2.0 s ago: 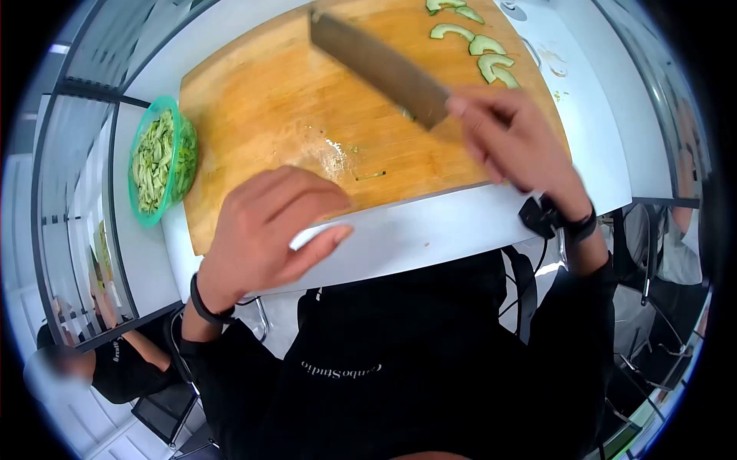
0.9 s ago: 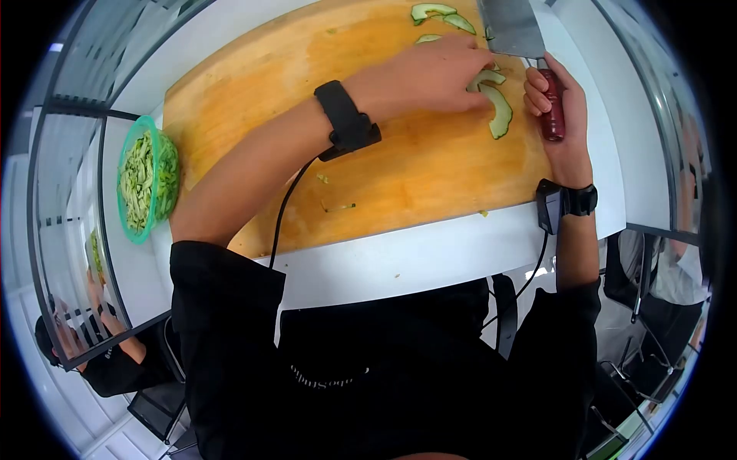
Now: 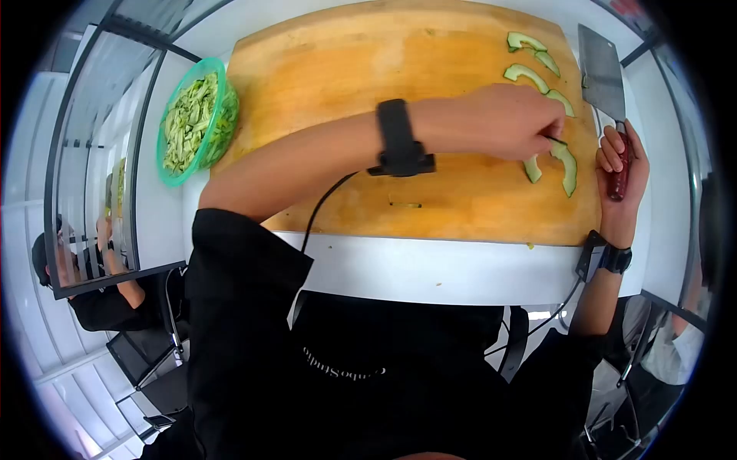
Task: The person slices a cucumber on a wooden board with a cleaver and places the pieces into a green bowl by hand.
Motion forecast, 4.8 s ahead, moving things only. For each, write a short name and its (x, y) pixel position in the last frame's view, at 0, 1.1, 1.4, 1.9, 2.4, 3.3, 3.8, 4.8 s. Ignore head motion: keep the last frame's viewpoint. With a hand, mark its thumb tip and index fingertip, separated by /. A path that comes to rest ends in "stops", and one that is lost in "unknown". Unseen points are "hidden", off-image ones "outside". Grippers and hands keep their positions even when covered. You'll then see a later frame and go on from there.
steel cleaver with red handle: (605, 90) (584, 90) (558, 83) (426, 91) (426, 102) (424, 99) (421, 101) (421, 104)
curved cucumber slice: (531, 164) (454, 148) (409, 132) (398, 124) stops
left hand: (544, 146)/(543, 132) (439, 173)/(449, 133) (406, 163)/(397, 119) (402, 207)/(404, 148) (390, 211)/(395, 151) stops
right hand: (625, 123)/(622, 141) (612, 121)/(608, 143) (601, 123)/(577, 132) (477, 129)/(463, 109) (477, 154)/(464, 121) (483, 156)/(461, 119) (481, 162)/(460, 125) (478, 163)/(458, 130)

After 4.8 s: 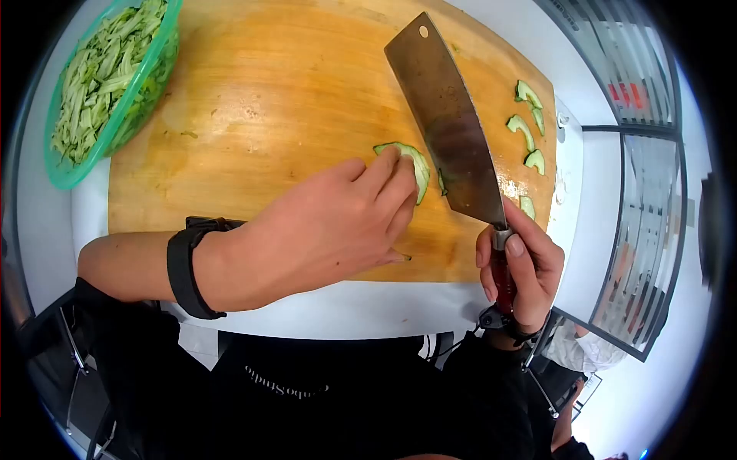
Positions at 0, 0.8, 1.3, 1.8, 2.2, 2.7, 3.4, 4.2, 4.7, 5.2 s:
steel cleaver with red handle: (458, 147) (457, 150) (441, 158) (451, 155) (451, 156) (445, 162) (439, 166) (440, 165) (428, 169) (439, 163)
curved cucumber slice: (416, 158) (416, 160) (408, 160) (414, 161) (414, 162) (411, 162) (401, 157) (396, 154) stops
left hand: (372, 247)/(397, 182) (384, 250)/(391, 190) (381, 253)/(387, 194) (385, 259)/(390, 194) (384, 260)/(388, 194) (383, 257)/(388, 193) (383, 255)/(390, 193) (379, 255)/(389, 192) (380, 253)/(388, 190) (376, 247)/(388, 192)
right hand: (510, 239)/(492, 194) (507, 243)/(490, 198) (500, 247)/(480, 201) (507, 251)/(487, 206) (504, 248)/(485, 204) (504, 247)/(483, 205) (500, 255)/(479, 213) (504, 254)/(479, 213) (499, 252)/(472, 213) (505, 252)/(480, 212)

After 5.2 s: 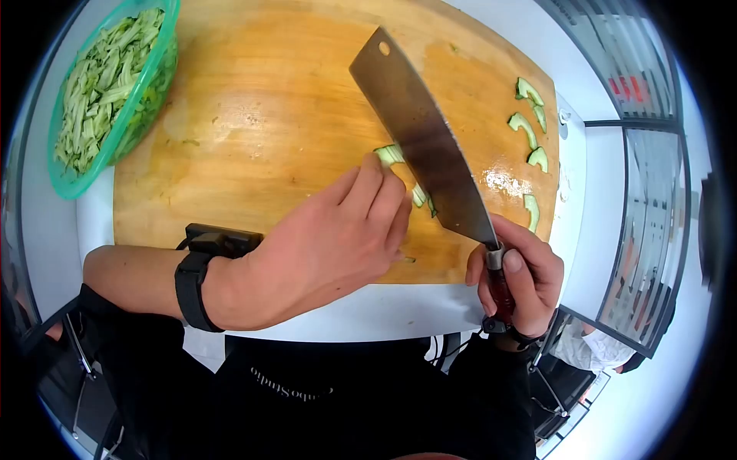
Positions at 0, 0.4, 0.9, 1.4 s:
steel cleaver with red handle: (440, 164) (434, 168) (425, 173) (436, 166)
left hand: (379, 249)/(389, 195) (374, 245)/(382, 193) (377, 238)/(370, 200) (379, 239)/(365, 204)

